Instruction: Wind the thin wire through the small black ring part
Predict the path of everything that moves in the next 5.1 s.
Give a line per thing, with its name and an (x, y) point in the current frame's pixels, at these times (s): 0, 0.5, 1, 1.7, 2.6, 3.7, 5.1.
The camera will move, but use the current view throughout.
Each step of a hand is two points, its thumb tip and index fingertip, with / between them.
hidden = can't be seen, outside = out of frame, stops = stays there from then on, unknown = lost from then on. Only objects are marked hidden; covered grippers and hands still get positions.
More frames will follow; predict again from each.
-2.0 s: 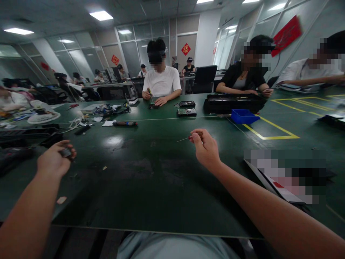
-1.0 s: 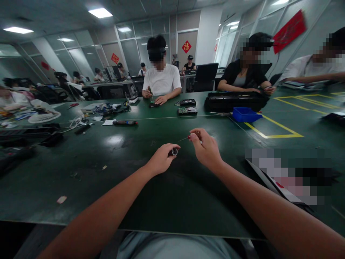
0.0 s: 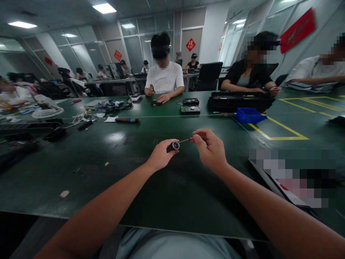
right hand: (195, 136)/(193, 134) (193, 135)/(193, 138) (190, 140)/(187, 140) (193, 135)/(190, 135) (194, 134)/(192, 134) (192, 137)/(187, 138) (189, 136)/(193, 142)

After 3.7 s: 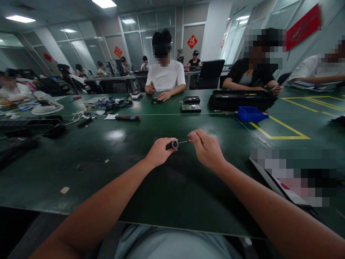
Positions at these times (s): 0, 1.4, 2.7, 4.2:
black wristwatch with silver ring bezel: (174, 145) (175, 145) (175, 145) (182, 153)
thin red-handled screwdriver: (189, 140) (189, 140) (192, 137) (197, 134)
left hand: (176, 149)/(178, 141) (177, 150)/(178, 141) (175, 151)/(178, 143) (186, 158)/(184, 155)
right hand: (192, 135)/(187, 136) (190, 134)/(193, 140) (198, 129)/(195, 133) (202, 128)/(199, 131)

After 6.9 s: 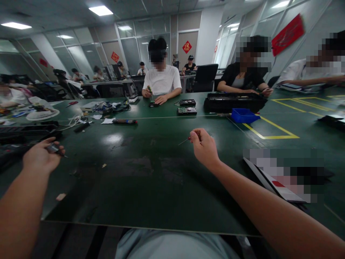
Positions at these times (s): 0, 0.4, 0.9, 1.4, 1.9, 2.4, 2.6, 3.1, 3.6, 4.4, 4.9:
black wristwatch with silver ring bezel: (53, 149) (124, 138) (170, 146) stops
thin red-handled screwdriver: (189, 138) (191, 138) (189, 138) (186, 146) (186, 140) (184, 140) (184, 141) (182, 143) (184, 143) (183, 144) (182, 145)
left hand: (54, 146)/(55, 141) (125, 134)/(128, 129) (173, 151)/(175, 139) (170, 150)/(172, 140) stops
right hand: (192, 133)/(191, 136) (193, 132)/(191, 135) (191, 133)/(190, 136) (184, 139)/(186, 145) (192, 136)/(188, 136) (189, 136)/(187, 137) (185, 137)/(188, 143) (182, 142)/(185, 143) (187, 136)/(182, 138) (183, 140)/(181, 136) (183, 141)/(179, 141)

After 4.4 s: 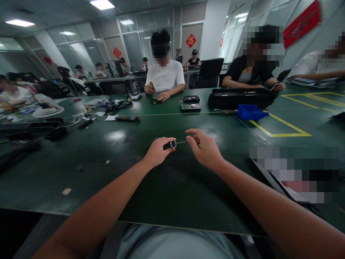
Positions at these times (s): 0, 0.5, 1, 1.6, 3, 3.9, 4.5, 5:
right hand: (187, 138)/(185, 133) (187, 138)/(183, 138) (187, 139)/(185, 134) (197, 127)/(193, 136) (190, 135)/(188, 135) (197, 128)/(194, 133) (188, 136)/(188, 138) (195, 128)/(192, 132)

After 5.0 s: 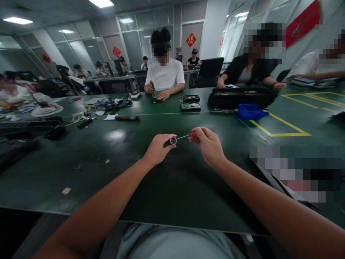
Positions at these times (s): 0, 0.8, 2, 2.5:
black wristwatch with silver ring bezel: (173, 140) (175, 144) (174, 152) (171, 151)
left hand: (175, 146)/(177, 137) (175, 149)/(179, 140) (178, 154)/(180, 150) (179, 155)/(177, 152)

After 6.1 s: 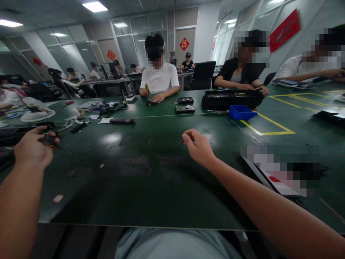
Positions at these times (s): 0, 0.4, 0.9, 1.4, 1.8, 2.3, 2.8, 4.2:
black wristwatch with silver ring bezel: hidden (114, 125) (171, 151) (164, 144) (165, 143) (165, 143) (164, 142) (166, 145)

